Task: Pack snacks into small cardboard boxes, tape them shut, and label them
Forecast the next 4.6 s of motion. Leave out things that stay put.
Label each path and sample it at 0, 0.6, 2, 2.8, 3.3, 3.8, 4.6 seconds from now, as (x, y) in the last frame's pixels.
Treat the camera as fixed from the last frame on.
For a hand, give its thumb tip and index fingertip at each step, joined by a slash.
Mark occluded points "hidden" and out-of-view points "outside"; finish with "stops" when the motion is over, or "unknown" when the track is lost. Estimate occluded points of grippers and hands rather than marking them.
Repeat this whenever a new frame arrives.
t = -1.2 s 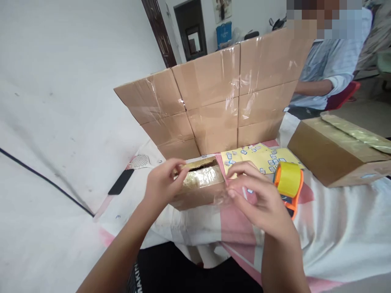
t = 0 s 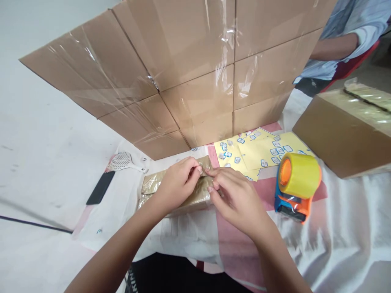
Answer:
small taped cardboard box: (180, 192) (184, 189) (185, 191) (179, 195) (175, 202) (166, 221) (174, 213)
strip of yellowish tape: hidden (194, 170) (171, 158) (171, 162) (162, 183) (162, 189) (164, 182)
left hand: (199, 167)/(196, 177) (191, 162)/(189, 171) (167, 153)/(161, 166) (164, 157)/(161, 173) (146, 181)/(152, 172) (149, 187)/(155, 173) (154, 186)/(160, 192)
right hand: (213, 187)/(217, 195) (209, 187)/(215, 197) (207, 188)/(207, 196) (197, 192)/(199, 191) (213, 189)/(212, 194) (170, 187)/(171, 172) (182, 176)/(178, 166)

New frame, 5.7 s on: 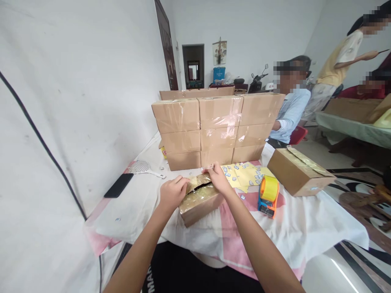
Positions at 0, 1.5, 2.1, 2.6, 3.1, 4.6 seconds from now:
small taped cardboard box: (199, 200) (195, 207) (197, 209) (196, 210) (193, 201) (193, 198)
strip of yellowish tape: (191, 184) (181, 194) (160, 210) (146, 217) hidden (113, 178)
left hand: (184, 182)/(188, 183) (165, 196)/(170, 190) (134, 217)/(140, 214) (117, 230)/(121, 223) unknown
right hand: (208, 166)/(210, 168) (197, 182)/(201, 177) (195, 185)/(200, 178) (197, 184)/(201, 177) (197, 181)/(201, 177) (198, 180)/(201, 177)

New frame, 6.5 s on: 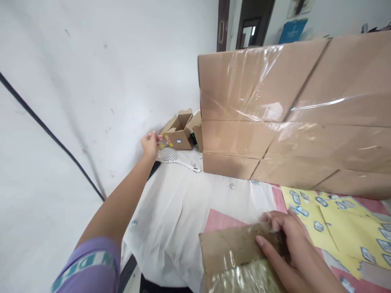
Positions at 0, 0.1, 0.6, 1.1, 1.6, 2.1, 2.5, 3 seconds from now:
small taped cardboard box: (241, 265) (243, 272) (267, 284) outside outside outside outside outside
strip of yellowish tape: hidden (165, 149) (148, 176) hidden hidden hidden hidden hidden
small piece of clear tape: hidden hidden (298, 244) hidden hidden outside outside (275, 287)
right hand: (263, 235)/(272, 233) (263, 232)/(270, 231) (299, 255)/(304, 257) unknown

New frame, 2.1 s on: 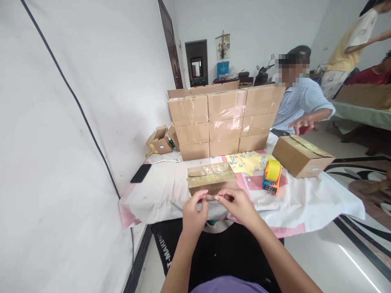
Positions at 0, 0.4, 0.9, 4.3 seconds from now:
small piece of clear tape: (211, 197) (212, 188) (211, 172) hidden
left hand: (204, 200)/(208, 191) (207, 196)/(207, 192) (214, 194)/(211, 180) (162, 134)/(160, 134)
right hand: (215, 196)/(218, 203) (216, 181)/(223, 191) (209, 168)/(217, 171) unknown

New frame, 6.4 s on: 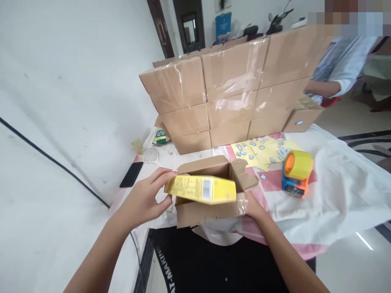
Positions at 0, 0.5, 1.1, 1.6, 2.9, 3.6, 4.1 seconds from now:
small cardboard box with tabbed flaps: (209, 195) (213, 190) (214, 186) (218, 190) (207, 187) (205, 187) (218, 189)
yellow snack box: (202, 189) (210, 183) (210, 183) (210, 183) (210, 183) hidden hidden
orange and blue tape dispenser with yellow roll: (297, 173) (297, 173) (297, 173) (297, 173) (297, 173) (297, 173) (284, 171)
left hand: (170, 194)/(178, 176) (196, 221)/(201, 194) (192, 182)/(189, 177) (209, 191)/(211, 180) (190, 174)/(178, 158) (190, 176)/(188, 169) (207, 188)/(208, 181)
right hand: (227, 201)/(225, 184) (227, 203)/(227, 183) (237, 198)/(234, 177) (242, 184)/(235, 171) (234, 188)/(230, 167) (306, 173)/(327, 164) (298, 171)/(291, 168)

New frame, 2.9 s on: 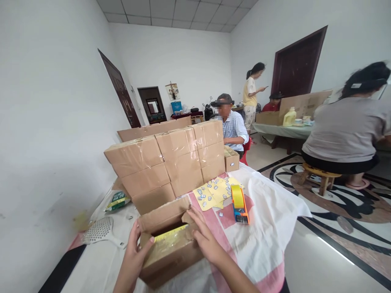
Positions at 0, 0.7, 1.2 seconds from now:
small cardboard box with tabbed flaps: (169, 243) (169, 246) (180, 240)
left hand: (151, 233)/(137, 219) (151, 237)/(150, 230) (169, 244)/(170, 235)
right hand: (193, 232)/(186, 212) (234, 200)/(244, 190) (234, 200)/(233, 199)

